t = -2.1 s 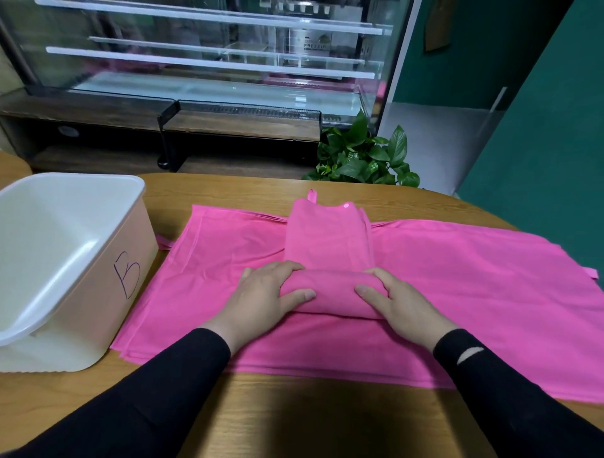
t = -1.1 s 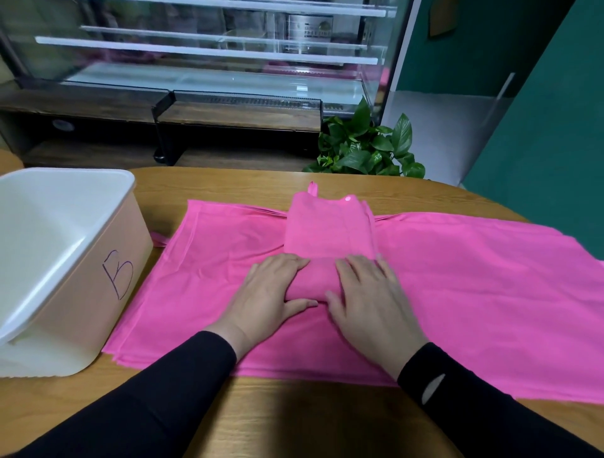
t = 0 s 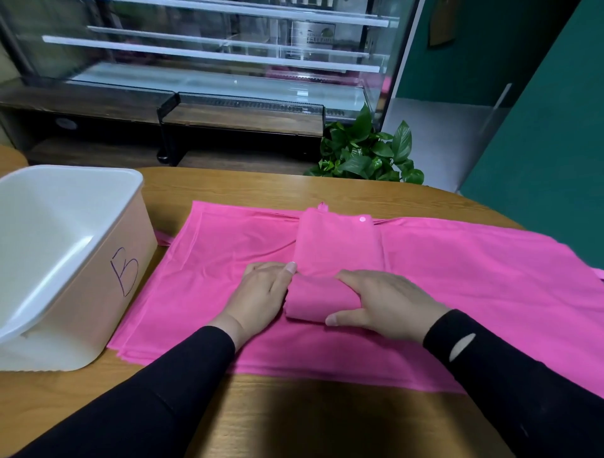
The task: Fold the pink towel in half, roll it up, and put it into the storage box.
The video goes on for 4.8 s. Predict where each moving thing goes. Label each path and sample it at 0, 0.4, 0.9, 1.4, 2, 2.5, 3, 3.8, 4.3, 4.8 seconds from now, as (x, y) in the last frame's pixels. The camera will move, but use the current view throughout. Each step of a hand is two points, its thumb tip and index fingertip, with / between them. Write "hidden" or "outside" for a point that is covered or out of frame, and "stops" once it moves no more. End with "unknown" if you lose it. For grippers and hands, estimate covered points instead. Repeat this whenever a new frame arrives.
pink towel: (335, 272) (336, 270) (332, 266) (336, 280) (329, 276) (332, 283) (329, 278) (333, 285) (335, 281) (327, 273)
left hand: (290, 263)/(297, 287) (310, 279)/(300, 283) (303, 274)/(299, 269) (309, 283)/(308, 256) (311, 278)/(308, 263) (305, 282)/(306, 262) (315, 282)/(305, 273) (302, 275)/(299, 273) (318, 280)/(310, 258) (311, 240)/(304, 259)
right hand: (324, 321)/(330, 290) (320, 287)/(340, 277) (306, 306)/(334, 272) (311, 315)/(334, 283) (311, 315)/(332, 265) (314, 312)/(331, 280) (312, 310)/(335, 268) (326, 318)/(342, 267) (328, 290)/(346, 274) (319, 305)/(333, 250)

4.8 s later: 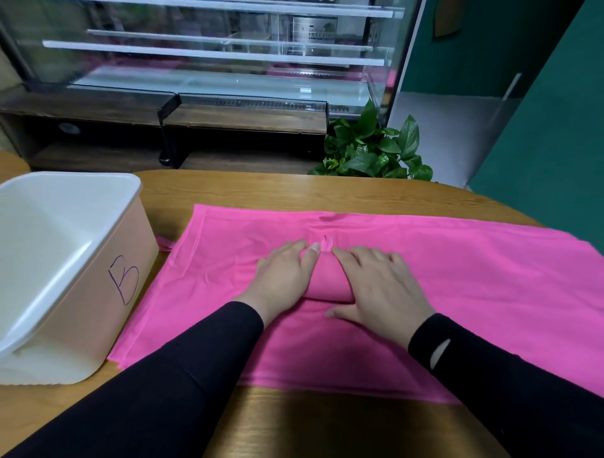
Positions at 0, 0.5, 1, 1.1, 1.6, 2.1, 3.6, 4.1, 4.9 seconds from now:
pink towel: (333, 277) (356, 303) (395, 387) (403, 404) (389, 395) (400, 384) (369, 363) (353, 381) (344, 375)
left hand: (316, 244)/(309, 263) (353, 281)/(327, 250) (353, 331)/(349, 318) (369, 333)/(379, 336) (356, 311)/(371, 340) (333, 322)/(325, 326) (343, 337)/(326, 281) (333, 346)/(330, 287) (322, 392)/(315, 320)
right hand: (325, 312)/(339, 253) (339, 298)/(342, 258) (356, 357)/(359, 277) (365, 368)/(351, 297) (329, 357)/(384, 243) (364, 328)/(407, 245) (319, 371)/(358, 270) (317, 401)/(307, 298) (351, 423)/(345, 345)

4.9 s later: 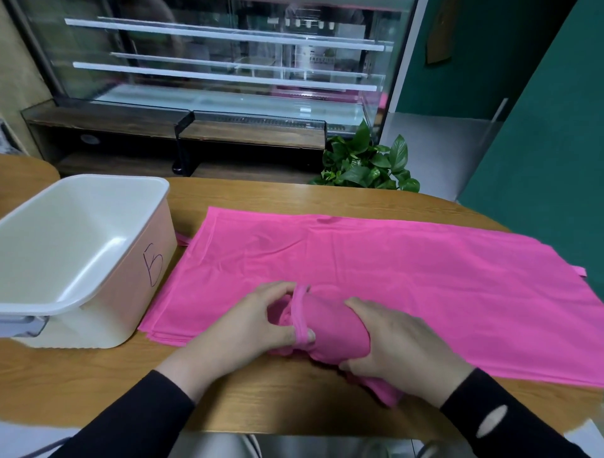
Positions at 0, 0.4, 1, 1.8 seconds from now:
pink towel: (335, 335) (330, 301) (318, 286) (313, 309)
left hand: (317, 341)/(312, 294) (303, 313)/(305, 257) (306, 313)/(299, 251) (287, 338)/(294, 276)
right hand: (340, 374)/(337, 316) (337, 336)/(334, 291) (330, 326)/(333, 261) (339, 330)/(326, 290)

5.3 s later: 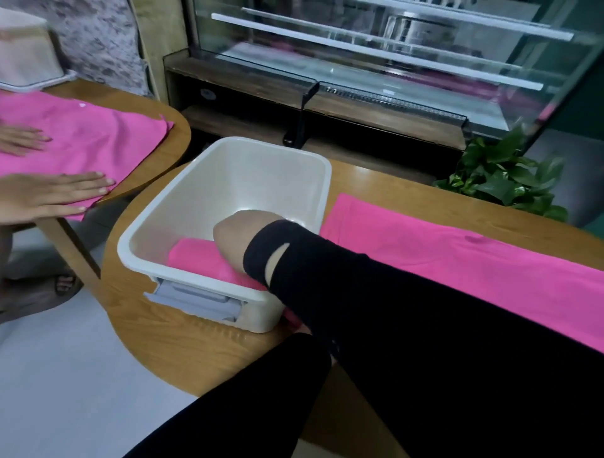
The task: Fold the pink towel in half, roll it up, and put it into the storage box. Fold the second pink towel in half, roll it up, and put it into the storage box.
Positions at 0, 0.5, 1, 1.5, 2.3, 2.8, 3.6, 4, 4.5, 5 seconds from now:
pink towel: (453, 264) (453, 264) (471, 316) (481, 311) (476, 304) (472, 313) (488, 306) (479, 301) (450, 283) (441, 293)

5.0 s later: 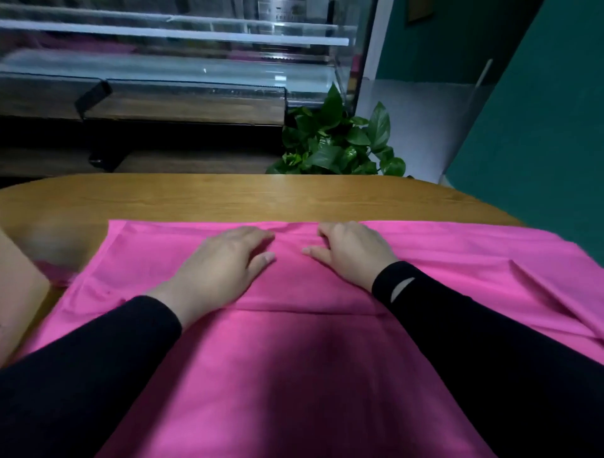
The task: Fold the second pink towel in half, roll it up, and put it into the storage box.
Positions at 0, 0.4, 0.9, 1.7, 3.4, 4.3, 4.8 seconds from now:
pink towel: (330, 274) (370, 272) (388, 271) (368, 265) (334, 253) (326, 270) (308, 252)
left hand: (272, 255)/(270, 239) (332, 266)/(330, 236) (387, 237)/(371, 241) (301, 235)/(275, 232) (114, 303)/(162, 274) (292, 221)/(275, 184) (264, 117)/(271, 97)
right hand: (303, 246)/(326, 244) (419, 259)/(424, 245) (602, 300)/outside (551, 240)/(566, 236) (478, 204)/(529, 226) (428, 120)/(437, 131) (353, 115)/(347, 68)

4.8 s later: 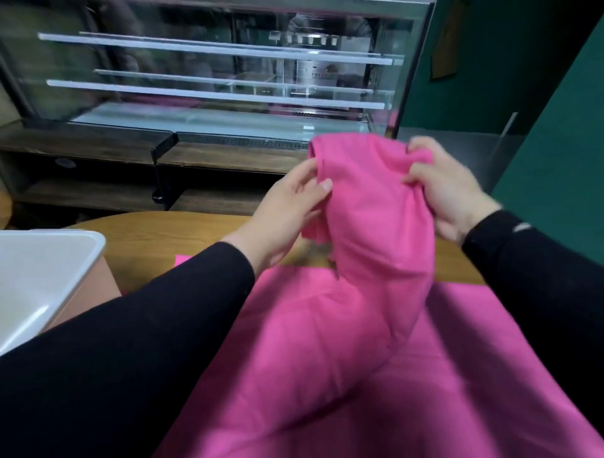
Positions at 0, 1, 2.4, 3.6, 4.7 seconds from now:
pink towel: (359, 302) (333, 362) (373, 353) (354, 327) (357, 342)
left hand: (329, 186)/(334, 168) (303, 341)/(313, 333) (343, 319)/(354, 318) (319, 263)/(324, 263) (319, 319)/(304, 331)
right hand: (403, 186)/(400, 151) (393, 280)/(386, 272) (386, 259)/(387, 272) (363, 267)/(357, 269) (373, 293)/(384, 277)

